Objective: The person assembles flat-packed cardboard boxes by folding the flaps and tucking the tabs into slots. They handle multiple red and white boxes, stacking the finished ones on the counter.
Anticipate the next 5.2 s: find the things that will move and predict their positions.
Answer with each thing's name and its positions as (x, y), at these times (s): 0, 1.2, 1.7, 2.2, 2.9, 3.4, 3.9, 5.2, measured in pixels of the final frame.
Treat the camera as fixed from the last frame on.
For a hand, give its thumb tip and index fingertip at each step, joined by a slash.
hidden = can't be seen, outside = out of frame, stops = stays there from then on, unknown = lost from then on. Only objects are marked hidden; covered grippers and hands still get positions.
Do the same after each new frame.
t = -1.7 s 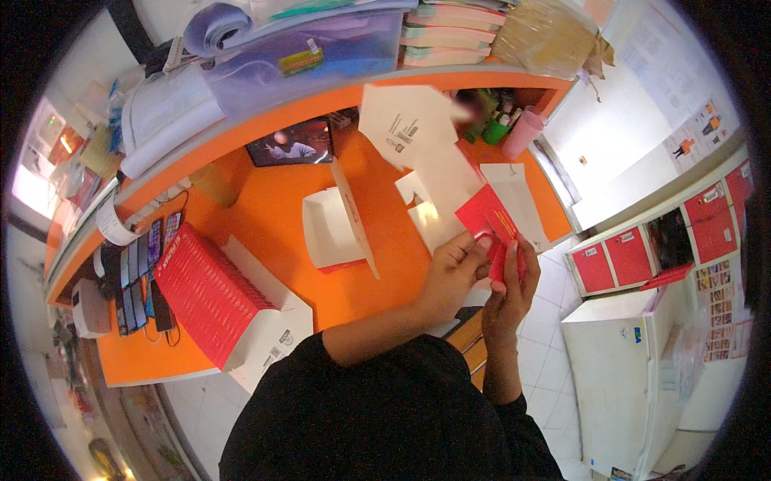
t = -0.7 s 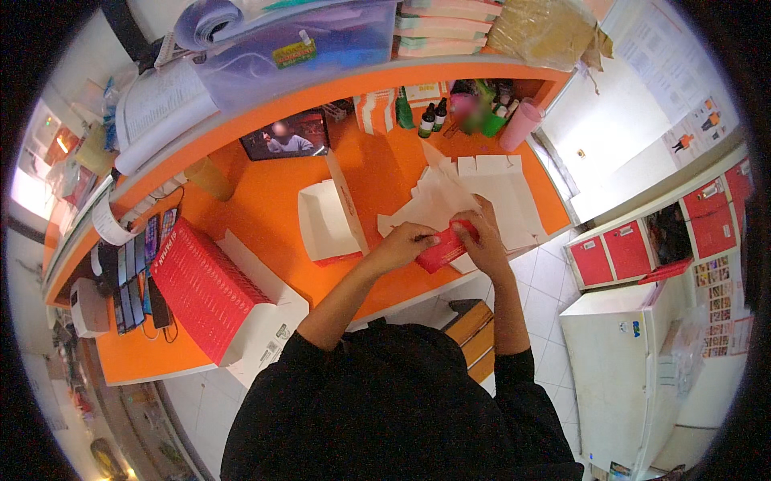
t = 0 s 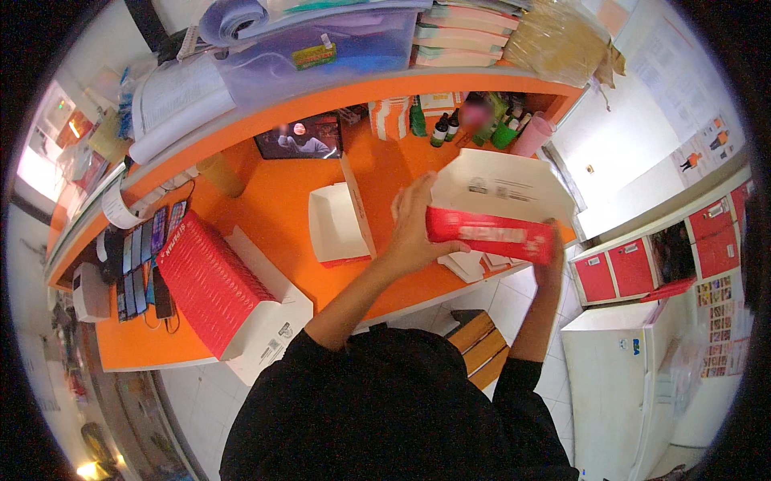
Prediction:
red and white cardboard box: (494, 216) (468, 250) (448, 258) (457, 237) (467, 229) (431, 191) (267, 258) (420, 208)
red and white cardboard box: (341, 222) (341, 222) (341, 222) (341, 222) (341, 222) (341, 222) (391, 214) (432, 246)
stack of flat box blanks: (482, 262) (482, 262) (482, 262) (482, 262) (482, 262) (482, 262) (482, 262) (563, 260)
left hand: (466, 235)/(438, 179) (468, 252)/(469, 256) (476, 258)/(478, 258) (467, 201)/(479, 201) (498, 220)/(508, 229) (437, 309)/(470, 268) (256, 294)/(260, 294) (386, 220)/(379, 209)
right hand: (555, 227)/(542, 222) (496, 240)/(505, 224) (487, 248)/(484, 237) (477, 277)/(480, 240) (492, 276)/(514, 251) (537, 266)/(543, 246) (411, 228)/(414, 219) (595, 313)/(609, 305)

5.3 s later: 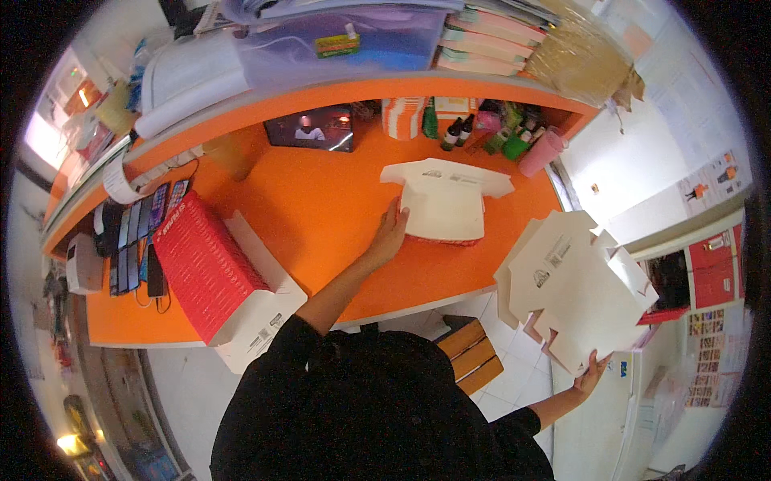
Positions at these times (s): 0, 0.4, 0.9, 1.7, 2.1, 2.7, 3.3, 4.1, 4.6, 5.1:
red and white cardboard box: (445, 202) (483, 186) (483, 186) (483, 186) (502, 166) (505, 180) (508, 195) stops
red and white cardboard box: (443, 240) (440, 197) (440, 197) hidden hidden (476, 202) (468, 224) stops
stack of flat box blanks: (576, 289) (491, 289) (379, 255) (378, 247) (376, 247) (376, 247) (394, 237) (350, 250) stops
red and white cardboard box: hidden hidden hidden hidden hidden hidden (396, 235) (391, 219) (413, 212) (412, 260)
left hand: (406, 210)/(396, 197) (389, 211)/(410, 222) (307, 240)/(299, 228) (400, 291)/(387, 252) (396, 294)/(384, 256) (388, 296)/(381, 256) (394, 279)/(398, 243) (408, 223)/(418, 218) (449, 262)/(460, 261) (403, 280)/(410, 279)
right hand: (594, 351)/(608, 344) (535, 341)/(552, 332) (420, 310)/(431, 296) (489, 245)/(509, 235) (500, 208)/(512, 182) (505, 224)/(507, 208) (461, 256)/(478, 247) (427, 289)/(428, 265) (448, 270)/(471, 241) (448, 241)/(447, 223)

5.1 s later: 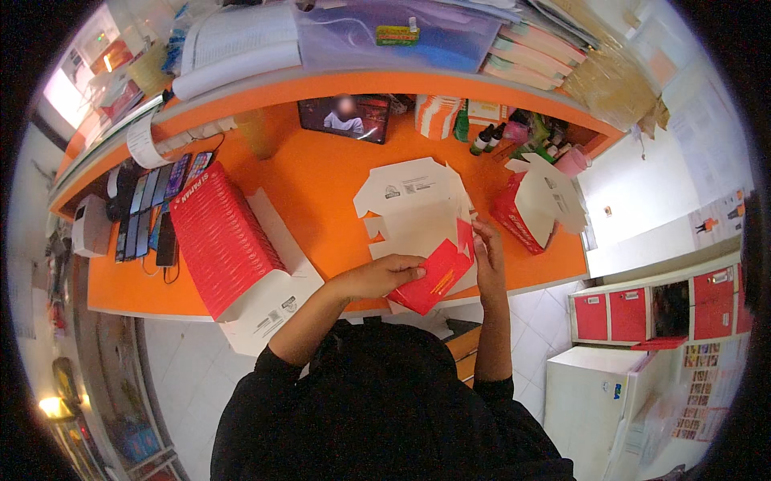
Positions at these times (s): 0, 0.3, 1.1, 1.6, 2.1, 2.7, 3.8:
red and white cardboard box: (436, 255) (438, 242) (445, 245) (407, 234) (403, 242) (408, 254) (396, 232)
left hand: (427, 273)/(432, 274) (425, 262)/(431, 262) (434, 267)/(441, 239) (415, 283)/(414, 270) (422, 289)/(419, 277) (421, 259)/(425, 258) (404, 220)/(419, 218)
right hand: (472, 241)/(473, 223) (460, 235)/(461, 218) (470, 241)/(468, 237) (498, 214)/(503, 198) (477, 233)/(470, 237) (442, 240)/(444, 228) (419, 257)/(435, 230)

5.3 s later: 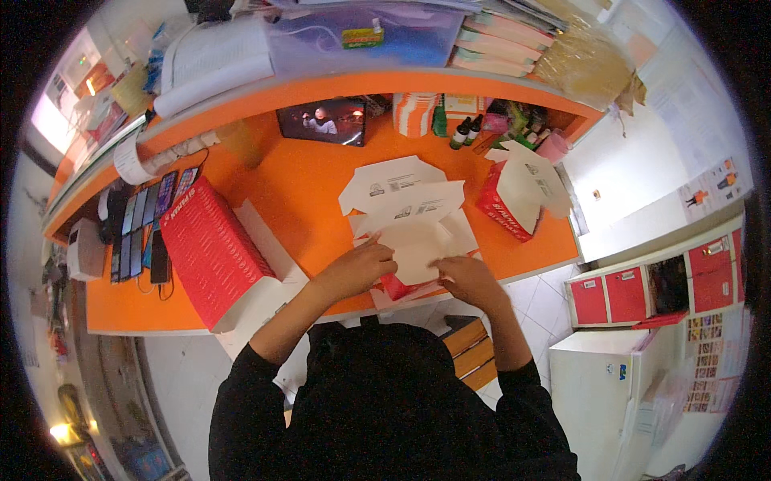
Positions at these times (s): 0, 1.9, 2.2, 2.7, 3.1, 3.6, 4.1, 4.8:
red and white cardboard box: (416, 240) (526, 184) stops
red and white cardboard box: hidden (387, 195) (381, 195) (392, 200) (434, 228) (411, 238) (408, 241) (439, 219)
left hand: (375, 278)/(394, 268) (394, 220)/(406, 215) (415, 230)/(425, 225) (435, 237)/(448, 236) (408, 253)/(414, 243) (397, 254)/(403, 249) (402, 251)/(402, 244) (384, 284)/(387, 246)
right hand: (449, 280)/(433, 268) (414, 293)/(418, 251) (421, 266)/(431, 232) (447, 250)/(456, 224) (463, 218)/(453, 209) (416, 226)/(417, 223) (418, 240)/(417, 240) (500, 203)/(485, 194)

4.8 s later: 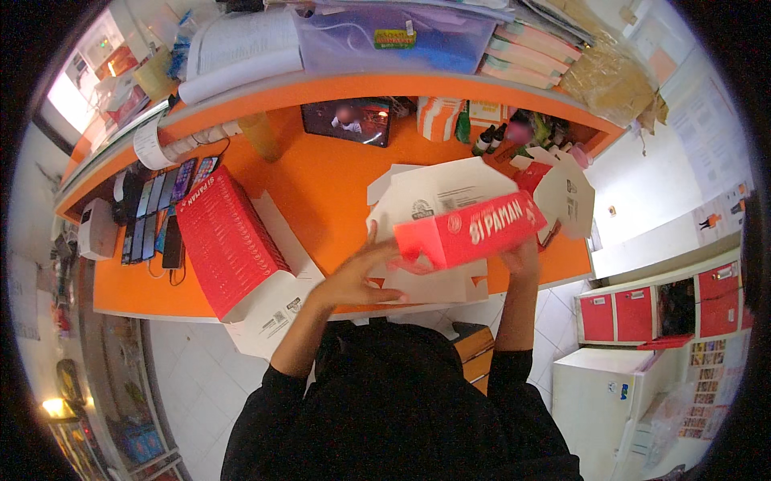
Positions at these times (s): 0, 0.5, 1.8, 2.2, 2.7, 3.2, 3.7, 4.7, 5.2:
red and white cardboard box: (458, 225) (410, 241) (406, 233) (401, 242) (399, 237) (398, 231) (423, 245) (567, 214) (559, 182)
left hand: (400, 286)/(406, 249) (414, 275)/(415, 268) (394, 213)/(406, 206) (377, 202)/(391, 195) (399, 224)/(411, 219) (424, 239)/(436, 245) (396, 281)/(413, 275) (392, 268)/(399, 247) (379, 280)/(377, 255)
right hand: (520, 214)/(506, 203) (454, 235)/(455, 231) (415, 280)/(417, 247) (416, 306)/(420, 285) (420, 270)/(427, 250) (430, 259)/(438, 248) (466, 282)/(451, 269) (542, 222)/(545, 219) (538, 199)/(539, 199)

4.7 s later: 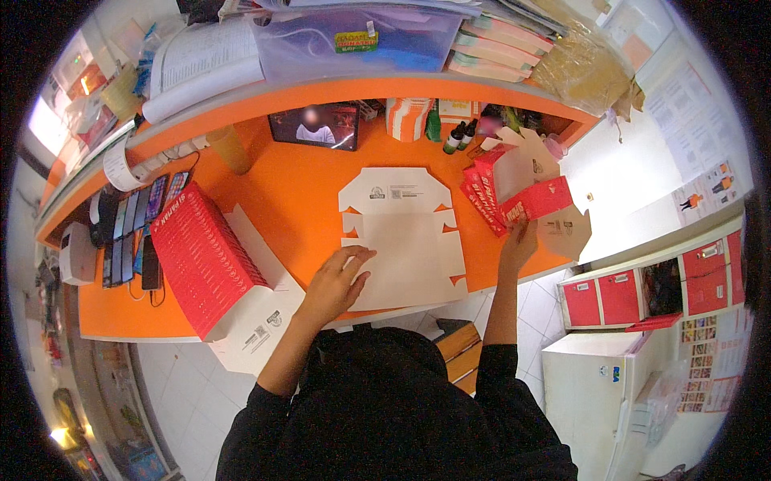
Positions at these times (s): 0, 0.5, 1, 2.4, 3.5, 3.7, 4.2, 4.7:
red and white cardboard box: (545, 207) (535, 175) (541, 192) (541, 204) stops
red and white cardboard box: (402, 238) (402, 238) (400, 239) (405, 240) (415, 220) (393, 214) (400, 209) (402, 200)
left hand: (368, 275)/(374, 253) (357, 287)/(354, 261) (366, 283)/(334, 259) (360, 291)/(339, 261) (407, 269)/(397, 244) (396, 237)/(408, 235) (422, 254)/(434, 243) (427, 262)/(435, 254)
right hand: (520, 216)/(522, 213) (514, 194)/(516, 194) (447, 265)/(468, 256) (501, 218)/(510, 213) (456, 255)/(448, 243) (410, 310)/(411, 259) (422, 287)/(438, 242) (451, 262)/(454, 233)

